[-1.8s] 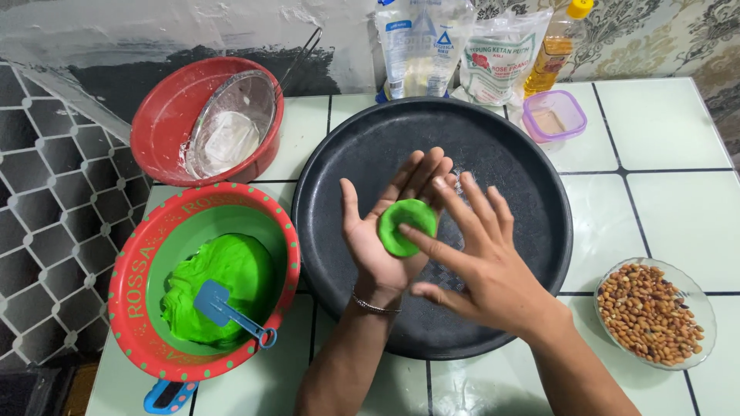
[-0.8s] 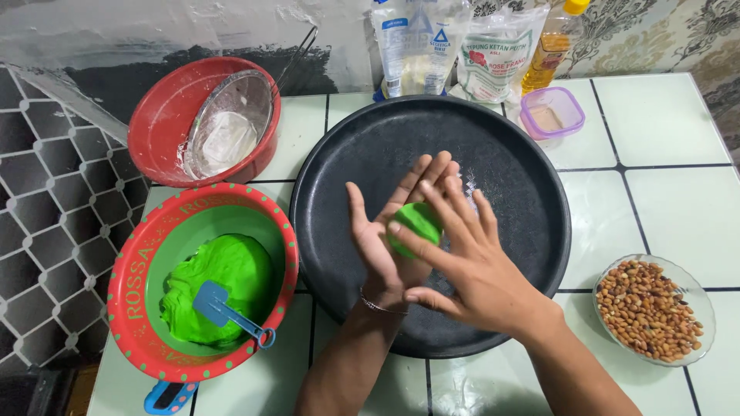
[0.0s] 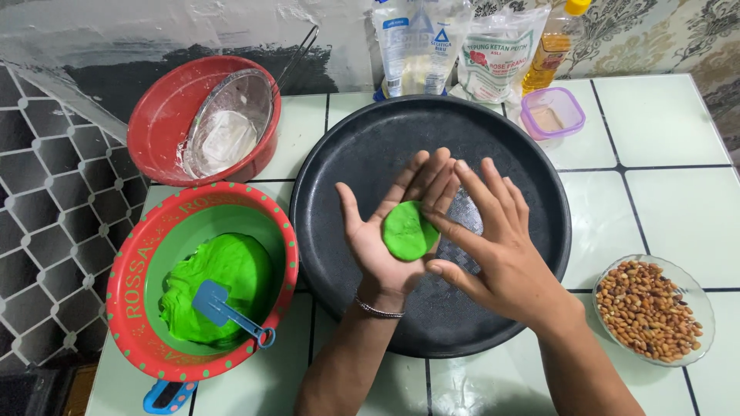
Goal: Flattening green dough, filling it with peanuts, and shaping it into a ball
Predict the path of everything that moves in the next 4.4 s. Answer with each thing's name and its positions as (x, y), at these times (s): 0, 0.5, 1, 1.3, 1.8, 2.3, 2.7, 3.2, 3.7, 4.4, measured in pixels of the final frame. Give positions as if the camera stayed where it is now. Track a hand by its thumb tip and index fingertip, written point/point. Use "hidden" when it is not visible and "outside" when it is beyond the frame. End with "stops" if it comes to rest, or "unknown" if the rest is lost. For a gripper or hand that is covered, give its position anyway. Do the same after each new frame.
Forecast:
green dough disc: (410, 230) (429, 236) (412, 230) (407, 227) (403, 225) (409, 229) (425, 236) (430, 237) (415, 232) (389, 223)
left hand: (340, 183)/(424, 155) (367, 182)/(452, 167) (349, 185)/(426, 160) (344, 184)/(418, 155) (332, 183)/(409, 152) (343, 181)/(420, 154) (363, 179)/(445, 161) (375, 181)/(455, 168) (351, 185)/(430, 160) (316, 183)/(391, 149)
right hand: (432, 269)/(426, 219) (419, 282)/(410, 226) (405, 297)/(389, 240) (402, 307)/(385, 244) (413, 291)/(402, 225) (421, 274)/(423, 212) (419, 276)/(420, 210) (410, 285)/(404, 225) (403, 309)/(386, 245) (412, 291)/(400, 232)

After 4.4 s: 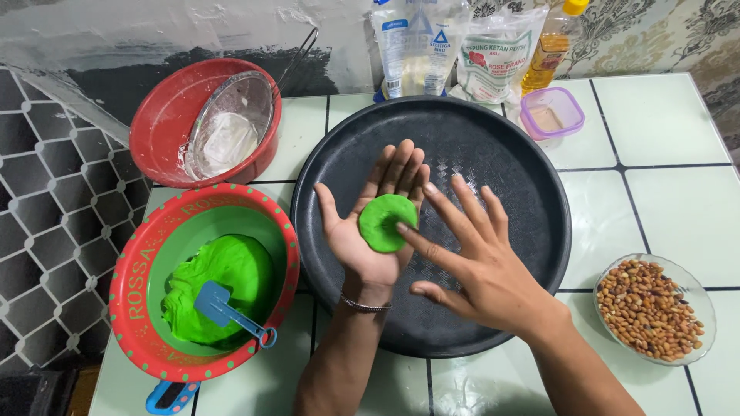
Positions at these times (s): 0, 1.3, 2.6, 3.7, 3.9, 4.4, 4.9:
green dough disc: (388, 223) (419, 233) (414, 232) (417, 233) (429, 240) (426, 238) (417, 232)
left hand: (316, 184)/(390, 149) (361, 182)/(438, 167) (346, 185)/(424, 158) (351, 182)/(432, 160) (365, 183)/(449, 164) (365, 182)/(445, 165) (351, 185)/(428, 160)
right hand: (412, 290)/(399, 232) (411, 301)/(398, 236) (422, 285)/(415, 236) (432, 279)/(426, 219) (430, 279)/(423, 223) (415, 292)/(403, 227) (415, 302)/(399, 242)

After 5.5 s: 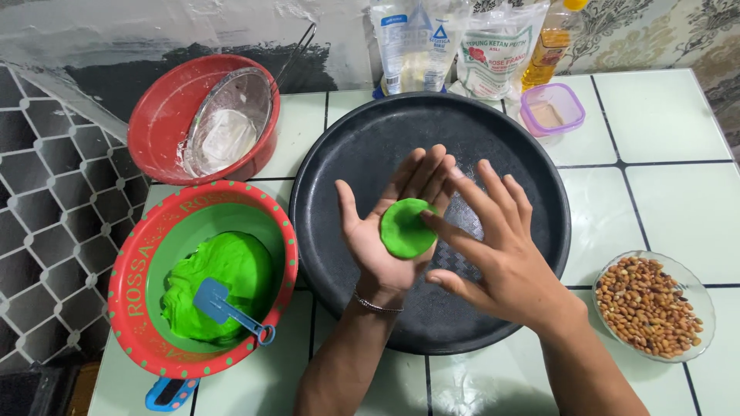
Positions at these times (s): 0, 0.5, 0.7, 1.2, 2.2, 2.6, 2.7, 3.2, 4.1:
green dough disc: (408, 228) (423, 235) (428, 237) (428, 238) (407, 227) (407, 228) stops
left hand: (340, 182)/(418, 153) (357, 181)/(443, 155) (362, 181)/(453, 160) (365, 182)/(449, 159) (336, 182)/(415, 149) (338, 180)/(418, 151) (341, 180)/(421, 152) stops
right hand: (429, 279)/(424, 222) (433, 267)/(434, 207) (430, 268)/(436, 208) (416, 285)/(417, 221) (406, 304)/(394, 246) (419, 279)/(417, 224) (418, 277)/(420, 212) (537, 359)/(577, 350) unknown

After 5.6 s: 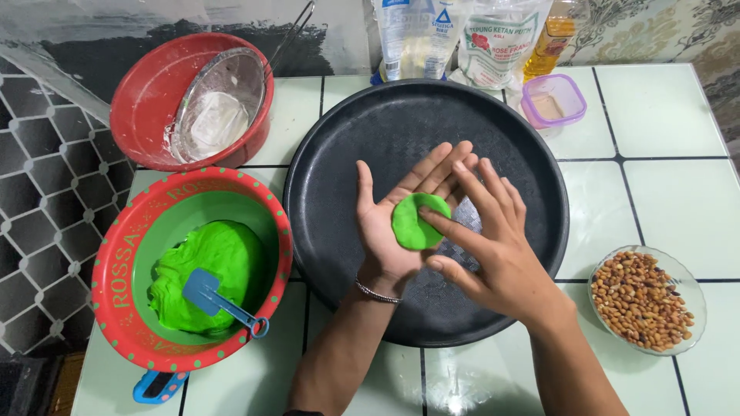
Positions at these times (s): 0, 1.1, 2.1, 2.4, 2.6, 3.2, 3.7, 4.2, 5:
green dough disc: (421, 221) (419, 218) (418, 219) (432, 228) (433, 226) (409, 213) (415, 219) (435, 228) (417, 218)
left hand: (362, 161)/(449, 146) (358, 162)/(446, 143) (353, 163)/(443, 142) (373, 163)/(467, 155) (370, 164)/(462, 153) (335, 167)/(422, 136) (349, 165)/(436, 140) (377, 165)/(464, 155) (351, 169)/(434, 143)
right hand: (432, 263)/(424, 213) (430, 257)/(426, 206) (438, 253)/(435, 202) (442, 256)/(433, 210) (427, 271)/(417, 215) (420, 276)/(410, 216) (430, 256)/(432, 197) (424, 269)/(417, 212) (425, 263)/(429, 199)

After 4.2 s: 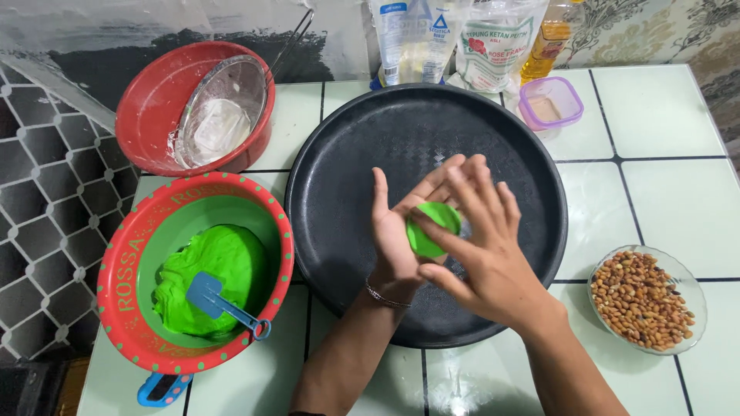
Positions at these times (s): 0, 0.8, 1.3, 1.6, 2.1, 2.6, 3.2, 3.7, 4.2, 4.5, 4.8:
green dough disc: (432, 229) (415, 220) (429, 225) (425, 226) (411, 220) (412, 219) (409, 219) (408, 218) (420, 222) (421, 224) (411, 219)
left hand: (375, 168)/(461, 157) (350, 172)/(431, 146) (366, 172)/(449, 152) (365, 174)/(445, 154) (349, 171)/(427, 145) (351, 164)/(430, 145) (348, 166)/(427, 147) (345, 166)/(424, 145) (359, 168)/(439, 150) (360, 170)/(441, 151) (349, 168)/(429, 146)
right hand: (422, 270)/(414, 213) (424, 263)/(427, 200) (429, 258)/(426, 200) (423, 269)/(415, 213) (423, 263)/(423, 202) (594, 252)/(596, 224) (637, 303)/(637, 298) (653, 307)/(638, 290) (577, 248)/(575, 240) (417, 236)/(407, 222) (423, 227)/(406, 217)

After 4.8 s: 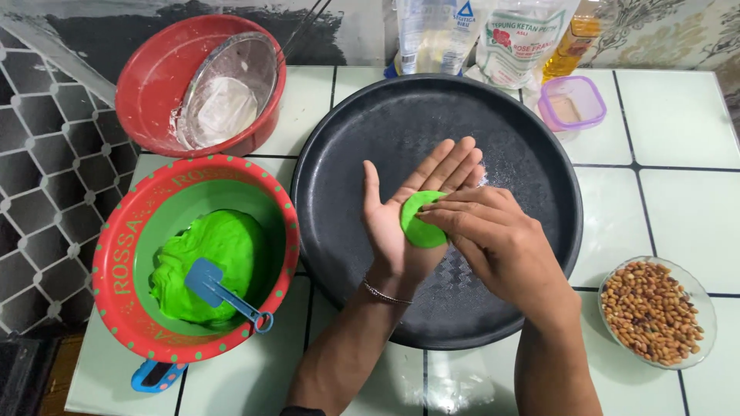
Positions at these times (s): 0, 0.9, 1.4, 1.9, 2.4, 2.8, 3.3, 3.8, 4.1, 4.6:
green dough disc: (428, 220) (412, 213) (413, 216) (390, 210) (382, 205) (360, 201) (393, 205) (421, 214) (420, 213) (419, 207)
roasted peanut: hidden (399, 210) (400, 214) (376, 209) (368, 204) (346, 201) (380, 203) (411, 210) (412, 211) (409, 204)
roasted peanut: hidden (418, 203) (420, 207) (396, 201) (388, 195) (365, 190) (399, 195) (429, 205) stops
roasted peanut: hidden (422, 263) (422, 263) (422, 263) hidden hidden hidden hidden hidden (442, 284)
left hand: (366, 162)/(452, 143) (351, 155)/(425, 134) (352, 157)/(431, 134) (323, 155)/(398, 127) (313, 155)/(387, 125) (288, 156)/(357, 120) (327, 151)/(403, 124) (365, 155)/(440, 139) (367, 155)/(444, 140) (367, 154)/(438, 137)
right hand: (445, 230)/(427, 219) (441, 277)/(436, 266) (425, 253)/(412, 226) (425, 242)/(415, 218) (483, 221)/(470, 197) (490, 214)/(490, 189) (386, 166)/(389, 145) (466, 197)/(469, 194) (442, 223)/(429, 208) (440, 221)/(434, 211)

